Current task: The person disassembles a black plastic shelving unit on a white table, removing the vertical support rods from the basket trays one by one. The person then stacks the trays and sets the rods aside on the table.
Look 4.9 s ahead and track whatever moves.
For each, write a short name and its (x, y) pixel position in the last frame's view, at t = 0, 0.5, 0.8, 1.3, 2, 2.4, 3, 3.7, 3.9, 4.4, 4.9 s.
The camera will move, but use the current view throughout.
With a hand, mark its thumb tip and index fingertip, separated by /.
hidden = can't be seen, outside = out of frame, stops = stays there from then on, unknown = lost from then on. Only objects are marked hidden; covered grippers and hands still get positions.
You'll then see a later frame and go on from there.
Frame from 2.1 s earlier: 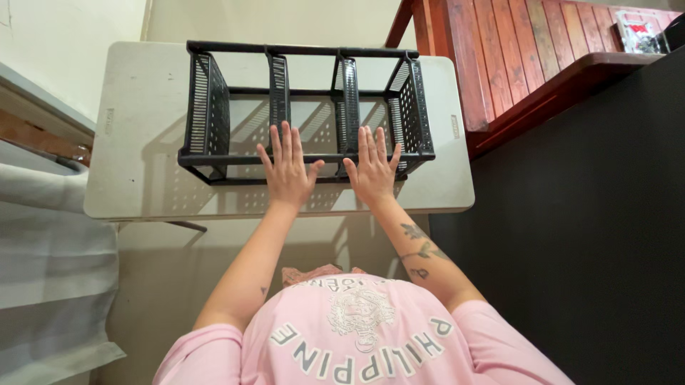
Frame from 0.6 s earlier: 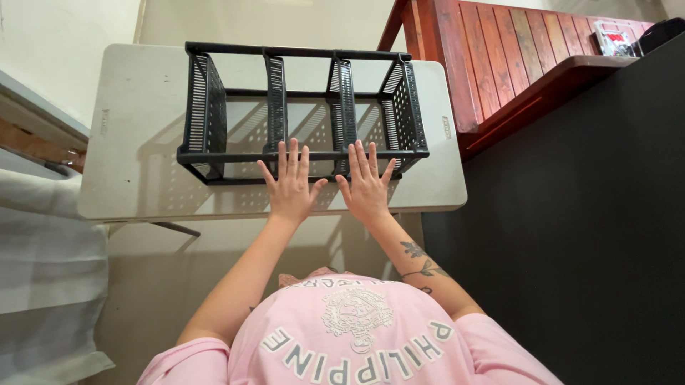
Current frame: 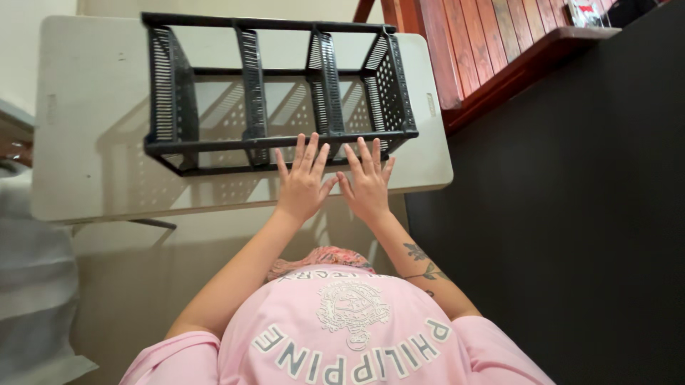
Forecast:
black plastic shelving unit: (255, 94) (204, 110) (185, 116) (172, 117) (168, 122) (181, 134) (192, 144) (197, 142) (188, 147) (195, 159) (187, 152)
black perforated basket tray: (389, 91) (357, 94) (346, 104) (339, 104) (339, 110) (346, 134) (356, 149) (360, 151) (354, 150) (358, 164) (353, 157)
black support rod: (349, 73) (313, 73) (302, 77) (292, 73) (290, 74) (298, 93) hidden hidden hidden hidden hidden
black support rod: (351, 28) (307, 29) (292, 38) (284, 38) (280, 40) (290, 66) (306, 78) (312, 79) (305, 81) (305, 92) (301, 81)
black support rod: (369, 136) (331, 159) (313, 176) (305, 182) (304, 186) (307, 199) (316, 216) hidden hidden hidden hidden
left hand: (337, 179)/(325, 145) (350, 167)/(340, 155) (341, 184)/(339, 169) (333, 194)/(330, 179) (335, 191)/(328, 178) (328, 138)/(324, 116) (330, 97)/(323, 75) (336, 90)/(319, 80) (342, 95)/(331, 84) (345, 101)/(339, 93) (334, 96)/(335, 74)
right hand: (340, 176)/(348, 148) (370, 165)/(377, 138) (355, 183)/(346, 160) (338, 192)/(337, 173) (344, 191)/(348, 170) (348, 120)/(354, 96) (342, 90)/(340, 75) (335, 90)/(356, 81) (342, 95)/(352, 67) (348, 105)/(348, 87) (347, 109)/(358, 68)

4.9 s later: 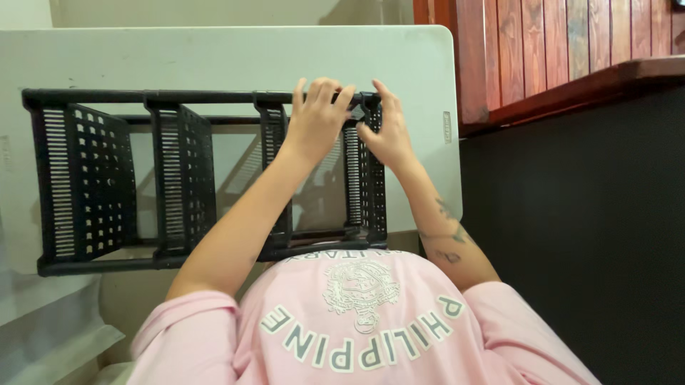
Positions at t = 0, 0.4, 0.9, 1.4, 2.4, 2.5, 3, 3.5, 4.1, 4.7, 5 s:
black plastic shelving unit: (184, 179) (166, 168) (160, 145) (158, 126) (163, 154) (166, 153) (149, 147) (142, 147) (138, 136) (170, 140) (168, 139)
black perforated basket tray: (365, 176) (355, 155) (353, 135) (361, 118) (373, 142) (375, 140) (373, 138) (369, 132) (364, 111) (357, 128) (355, 123)
black support rod: hidden (303, 106) (301, 95) (310, 97) hidden hidden hidden hidden hidden (317, 209) (319, 207)
black support rod: (310, 98) (296, 81) (291, 57) (301, 37) (315, 142) (318, 141) (308, 136) (304, 122) (306, 141) hidden hidden
black support rod: hidden hidden hidden hidden (312, 205) (315, 206) (303, 203) (309, 189) (297, 73) (298, 56) (296, 51)
black support rod: hidden (314, 236) (304, 218) (299, 190) (309, 89) (311, 87) (303, 80) (295, 64) (299, 79) (304, 94) (302, 90)
left hand: (347, 114)/(350, 89) (325, 215)/(313, 192) (316, 218)/(322, 196) (330, 223)/(328, 202) (355, 215)/(339, 201) (357, 217)/(339, 202) (352, 214)/(328, 204) (326, 206)/(331, 195) (329, 202)/(321, 198) (333, 216)/(322, 203) (333, 212)/(324, 201)
right hand: (361, 125)/(376, 80) (375, 167)/(358, 172) (357, 168)/(347, 172) (356, 167)/(344, 176) (352, 208)/(360, 193) (353, 206)/(358, 193) (369, 203)/(354, 190) (355, 211)/(369, 211) (333, 190)/(331, 181) (339, 213)/(345, 199) (342, 209)/(340, 194)

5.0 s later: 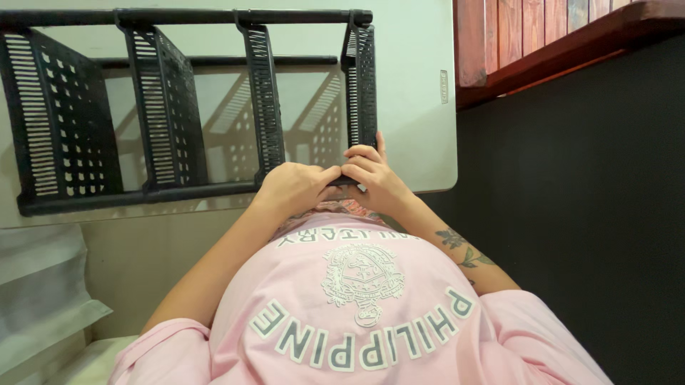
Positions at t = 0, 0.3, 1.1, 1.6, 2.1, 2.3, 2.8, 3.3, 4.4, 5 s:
black plastic shelving unit: (166, 107) (165, 110) (143, 111) (160, 114) (160, 137) (145, 118) (163, 108) (162, 114) (152, 111) (168, 101)
black perforated basket tray: (361, 96) (360, 98) (374, 103) (390, 116) (390, 119) (415, 138) stops
black support rod: (321, 184) (320, 181) (316, 172) hidden hidden hidden (232, 203) (194, 200) (360, 137) (352, 125)
black support rod: hidden hidden hidden hidden hidden hidden (339, 182) (340, 181) (295, 181) (306, 177)
black support rod: (300, 16) (296, 18) (277, 13) (288, 12) (251, 23) (271, 14) (311, 23) (311, 22) (304, 20) (306, 20)
black support rod: (306, 60) (303, 61) (286, 57) (301, 55) (281, 63) (290, 57) (307, 66) (302, 65) (297, 62) (308, 59)
left hand: (336, 190)/(327, 178) (336, 191)/(326, 177) (325, 187)/(327, 159) (366, 180)/(375, 168) (390, 175)/(393, 167) (344, 160)/(349, 143) (257, 143)/(253, 160) (260, 146)/(256, 165) (240, 147)/(234, 164) (241, 146)/(237, 161)
right hand: (345, 187)/(343, 172) (349, 191)/(344, 174) (387, 164)/(374, 152) (420, 179)/(413, 171) (404, 195)/(404, 175) (385, 181)/(383, 159) (279, 204)/(274, 175) (274, 200)/(287, 173) (381, 138)/(388, 123) (354, 143)/(352, 121)

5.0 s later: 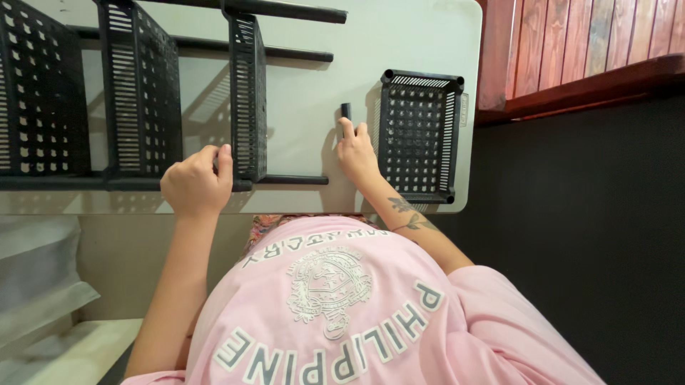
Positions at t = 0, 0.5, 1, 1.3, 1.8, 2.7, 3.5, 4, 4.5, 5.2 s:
black plastic shelving unit: (142, 94) (138, 106) (130, 113) (127, 110) (114, 114) (89, 144) (89, 152) (91, 151) (87, 149) (95, 152)
black support rod: (347, 130) (337, 169) stops
black support rod: (294, 180) (293, 179) (298, 180) (294, 180) (315, 154) (354, 151) (353, 140) stops
black support rod: (298, 12) (313, 16) (324, 18) (309, 16) (296, 36) (288, 128) (279, 156) (283, 148) (283, 153) (286, 155)
black support rod: (299, 55) (296, 57) (290, 60) (291, 60) (287, 76) (283, 145) (276, 173) (280, 171) stops
left hand: (224, 145)/(219, 160) (227, 145)/(222, 162) (225, 143)/(221, 158) (221, 142)/(218, 158) (198, 151)/(193, 166) (220, 184)/(186, 154) (230, 191)/(186, 194) (232, 187)/(191, 194) (231, 186)/(187, 190) (235, 184)/(194, 193)
right hand: (343, 142)/(342, 120) (297, 190)/(293, 170) (293, 179)/(294, 179) (297, 197)/(286, 176) (317, 161)/(315, 150) (342, 125)/(339, 113) (284, 147)/(284, 166) (279, 148)/(278, 130) (282, 140)/(261, 151) (290, 146)/(284, 169)

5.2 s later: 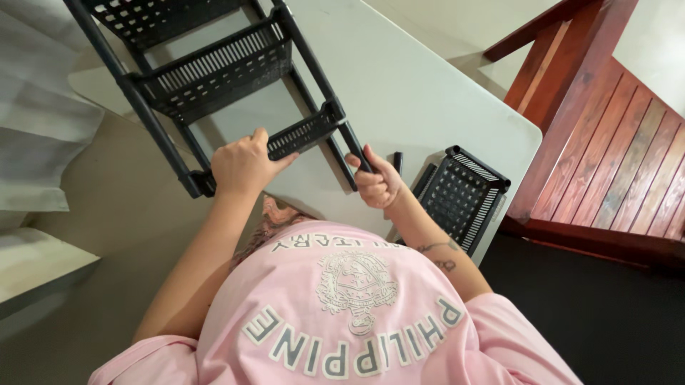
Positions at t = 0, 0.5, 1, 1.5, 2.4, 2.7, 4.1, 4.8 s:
black plastic shelving unit: (217, 75) (221, 69) (225, 66) (230, 69) (235, 71) (245, 67) (227, 90) (236, 79)
black support rod: (358, 152) (394, 169) (409, 161) stops
black support rod: (342, 165) (353, 157) (350, 154) (349, 161) (409, 165) (415, 166) stops
left hand: (296, 157)/(260, 149) (296, 150)/(258, 143) (298, 150)/(260, 144) (299, 154)/(257, 148) (303, 154)/(265, 147) (305, 155)/(270, 150) (337, 177)/(314, 154) (329, 187)/(309, 166)
right hand: (362, 146)/(347, 163) (383, 172)/(398, 149) (350, 175)/(361, 151) (347, 158)/(347, 172) (396, 173)/(412, 153) (390, 175)/(398, 151) (311, 99)/(315, 107) (317, 98)/(319, 109)

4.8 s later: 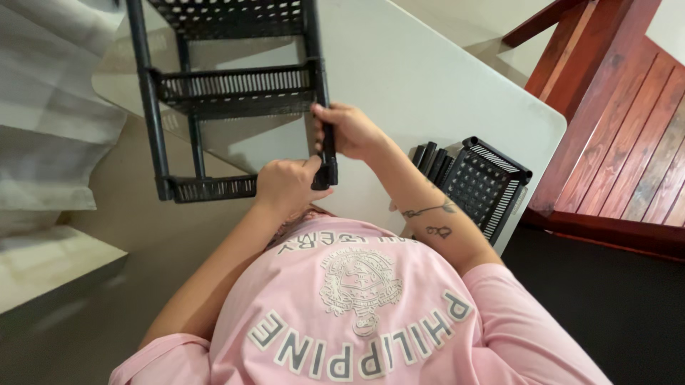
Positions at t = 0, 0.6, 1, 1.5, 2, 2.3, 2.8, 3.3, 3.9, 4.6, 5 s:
black plastic shelving unit: (236, 90) (248, 85) (250, 87) (270, 90) (298, 86) (299, 87) (307, 88) (297, 86) (311, 86) (308, 81) (301, 75)
left hand: (333, 193)/(312, 173) (335, 197)/(314, 177) (335, 199)/(315, 180) (313, 164)/(302, 143) (236, 109)/(231, 108) (255, 124)/(262, 145) (270, 126)/(259, 148) (245, 126)/(247, 155) (270, 120)/(262, 146) (276, 125)/(260, 150) (259, 120)/(259, 141)
right hand: (317, 104)/(320, 115) (337, 85)/(330, 108) (343, 80)/(333, 107) (347, 83)/(345, 91) (264, 195)/(277, 177) (265, 215)/(297, 195) (278, 218)/(300, 193) (277, 217)/(299, 195) (282, 222)/(306, 193) (286, 216)/(306, 195) (288, 202)/(297, 174)

